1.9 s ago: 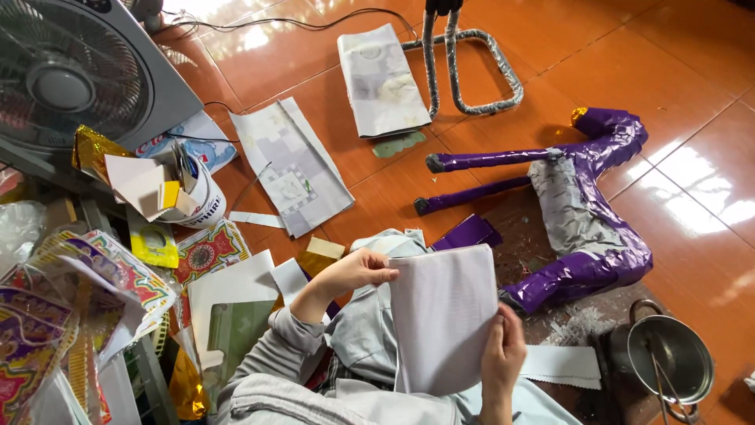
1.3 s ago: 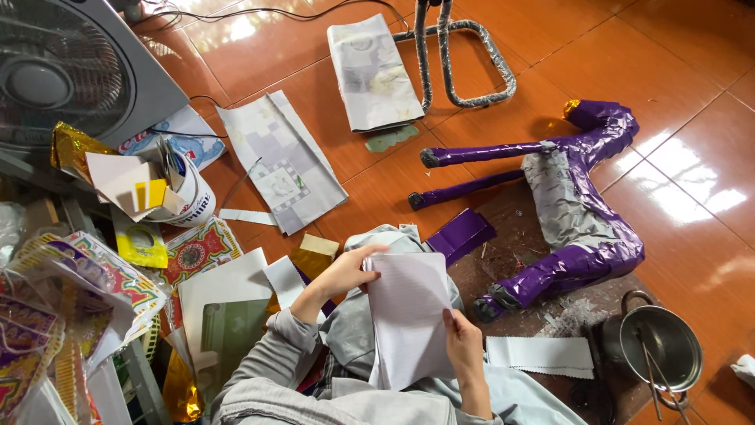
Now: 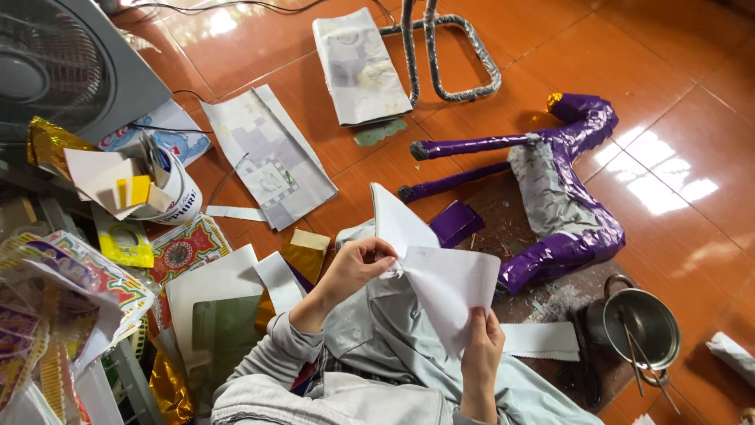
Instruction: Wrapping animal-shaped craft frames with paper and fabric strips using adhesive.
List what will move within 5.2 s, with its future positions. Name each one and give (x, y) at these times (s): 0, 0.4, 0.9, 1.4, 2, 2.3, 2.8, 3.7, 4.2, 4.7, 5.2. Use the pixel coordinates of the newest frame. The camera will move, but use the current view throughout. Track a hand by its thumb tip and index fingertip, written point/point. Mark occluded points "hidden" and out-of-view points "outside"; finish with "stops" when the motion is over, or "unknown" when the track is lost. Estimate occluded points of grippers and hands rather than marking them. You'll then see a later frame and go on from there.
stack of white paper sheets: (399, 224) (385, 202) (244, 207) stops
single white paper sheet: (453, 289) (547, 307) (495, 308) (442, 320) (448, 352) (450, 354) (450, 296) (471, 340) (461, 349) (456, 358) (455, 361)
left hand: (393, 260)/(397, 259) (329, 230)/(333, 223) (330, 227)/(323, 210) (452, 277)/(464, 242) (471, 324)/(464, 319) (482, 340)/(473, 330) (442, 251)/(446, 240) (463, 314)/(489, 285) (468, 317)/(472, 310) (466, 325)/(471, 319) (471, 334)/(475, 327)
right hand: (479, 308)/(468, 305) (554, 339)/(541, 339) (526, 322)/(518, 322) (471, 326)/(472, 312) (484, 311)/(479, 317) (505, 311)/(498, 314) (501, 331)/(513, 320) (482, 320)/(483, 313) (477, 317)/(490, 307) (470, 315)/(473, 319) (487, 317)/(476, 324)

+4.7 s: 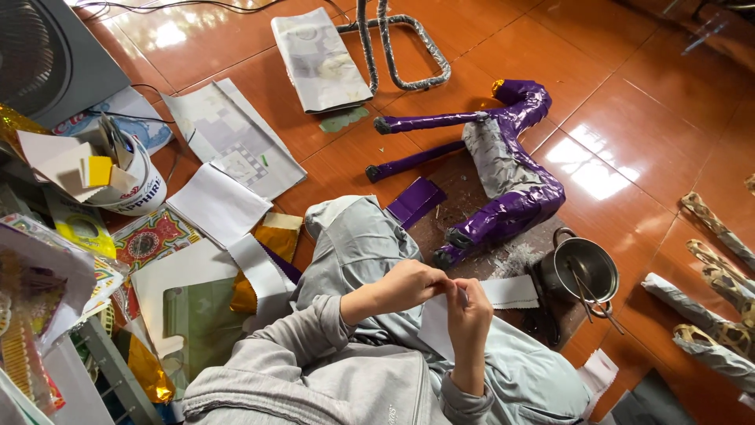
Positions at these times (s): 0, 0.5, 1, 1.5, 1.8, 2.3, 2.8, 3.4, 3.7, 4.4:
single white paper sheet: (439, 321) (438, 325) (449, 315) (377, 266) (456, 275) (461, 269) (459, 280) (457, 269) (444, 280) (423, 272)
left hand: (446, 290)/(449, 285) (451, 297)/(454, 291) (450, 300)/(459, 293) (364, 222)/(366, 224) (460, 305)/(467, 298) (454, 270)/(462, 237) (452, 295)/(465, 258) (447, 287)/(460, 253) (439, 287)/(451, 274) (417, 274)/(428, 268)
right hand: (449, 280)/(452, 285) (464, 283)/(455, 291) (484, 289)/(473, 297) (598, 350)/(593, 342) (481, 277)/(482, 277) (451, 276)/(448, 265) (470, 287)/(472, 264) (456, 278)/(472, 260) (459, 282)/(453, 273) (440, 277)/(434, 265)

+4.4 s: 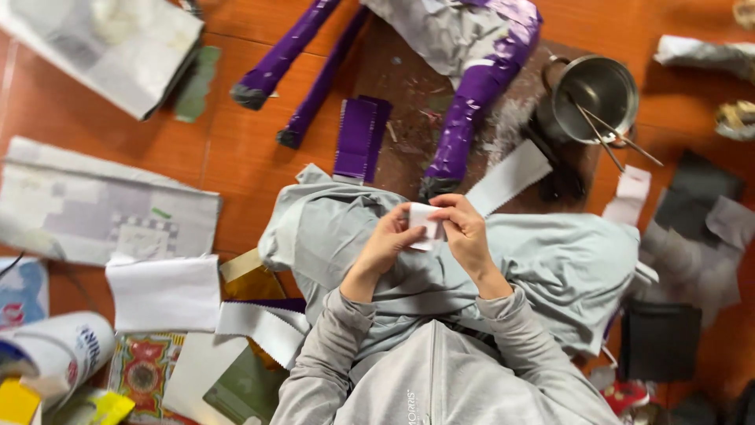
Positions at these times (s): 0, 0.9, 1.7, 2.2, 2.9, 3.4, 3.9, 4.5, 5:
purple paper horse frame: (454, 29) (453, 22) (434, 130) (430, 141) (432, 141) (406, 124) (420, 119) (424, 182) (415, 164)
single white paper sheet: (425, 224) (364, 195) (456, 200) hidden hidden hidden hidden hidden hidden
left hand: (419, 227)/(424, 209) (352, 198)/(355, 188) (446, 199)/(456, 183) (448, 199)/(446, 197) (443, 199)/(440, 197) (443, 180)/(441, 179) (347, 84)/(267, 70) (421, 220)/(412, 201) (208, 129)/(197, 113)
right hand: (445, 220)/(432, 218) (480, 145)/(500, 112) (529, 264)/(543, 223) (523, 263)/(538, 224) (522, 260)/(545, 219) (524, 261)/(539, 213) (540, 240)/(581, 188) (645, 167)/(654, 131) (628, 186)/(630, 151)

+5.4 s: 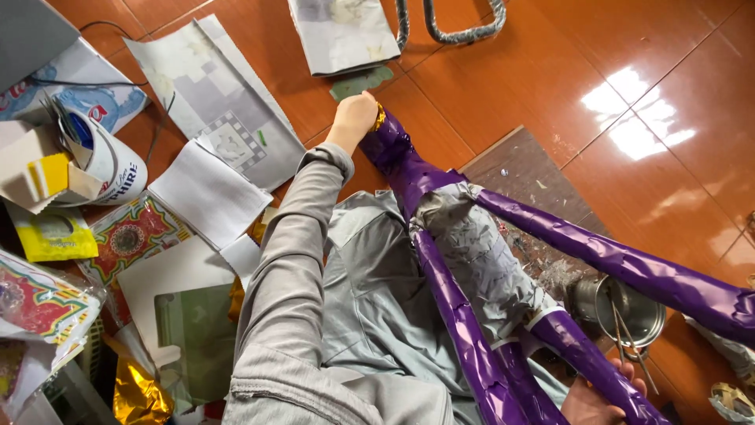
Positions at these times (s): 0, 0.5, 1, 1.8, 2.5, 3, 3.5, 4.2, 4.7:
purple paper horse frame: (478, 262) (474, 262) (477, 262) (486, 250) (552, 154) (549, 125) stops
purple paper strip with white back: hidden hidden hidden (444, 215) (444, 215) (444, 215) (453, 204) (435, 209) (414, 184)
left hand: (369, 101)/(364, 104) (368, 104)/(382, 78) (365, 113)/(362, 80) (421, 275)/(446, 237) (420, 222)/(424, 213) (435, 235)/(435, 222) (428, 213)/(428, 209) (427, 227)/(417, 224) (406, 186)/(407, 185)
right hand: (621, 413)/(637, 389) (617, 415)/(634, 393) (623, 420)/(641, 393) (629, 404)/(641, 379) (563, 248)/(589, 236) (501, 259)/(541, 234) (424, 308)/(429, 305) (423, 309)/(426, 306) (428, 303)/(430, 301)

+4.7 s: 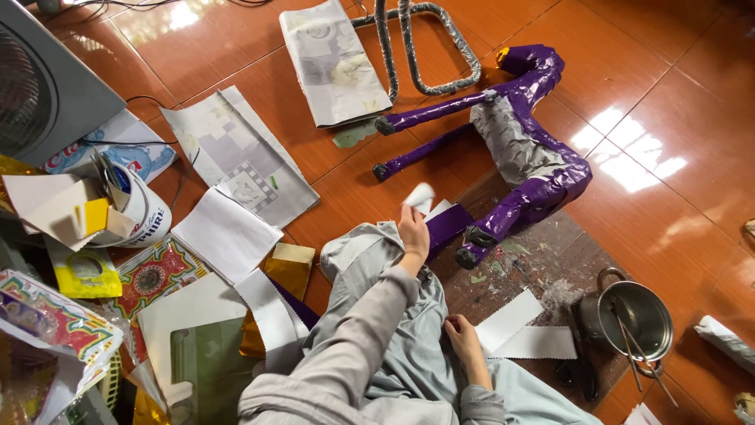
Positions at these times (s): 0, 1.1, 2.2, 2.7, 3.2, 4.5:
purple paper strip with white back: (419, 201) (483, 304) (489, 315) (492, 320) (499, 309) (506, 313)
wooden glue stick: (629, 352) (629, 370) hidden (515, 318) (507, 346) (551, 313)
left hand: (413, 208)/(413, 207) (470, 311)/(473, 298) (477, 327)/(482, 322) (462, 335)/(462, 335) (456, 319)/(457, 322) (458, 321)/(456, 322)
right hand: (445, 320)/(447, 318) (598, 388)/(620, 385) (556, 408)/(548, 401) (502, 369)/(500, 347) (480, 404)/(480, 392) (512, 361)/(515, 337)

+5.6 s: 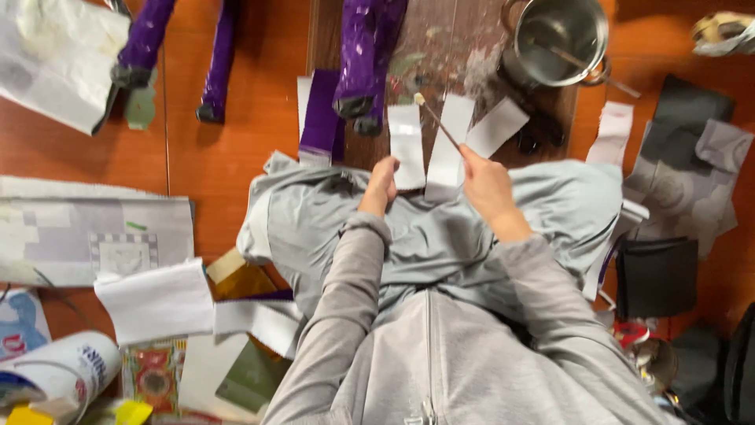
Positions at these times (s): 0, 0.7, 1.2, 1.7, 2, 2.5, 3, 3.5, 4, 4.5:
purple paper horse frame: (366, 41) (366, 41) (366, 41) (366, 41) outside outside outside outside outside outside
purple paper strip with white back: (406, 146) (405, 132) (416, 162) (437, 183) (434, 196) (438, 200) (439, 279) outside outside outside
wooden glue stick: (441, 125) (443, 185) (484, 165) (557, 127) (557, 127) (557, 127) (557, 127) hidden hidden hidden
left hand: (398, 156)/(400, 157) (397, 145)/(399, 147) (409, 159)/(420, 161) (364, 69)/(323, 8) (336, 77)/(288, 32) outside (389, 154)/(359, 103) (401, 151)/(360, 92) outside outside
right hand: (465, 159)/(460, 142) (479, 213)/(471, 205) (481, 165)/(482, 157) (458, 183)/(458, 177) (454, 176)/(452, 172) (447, 198)/(446, 195) (497, 246)/(494, 243) outside outside outside

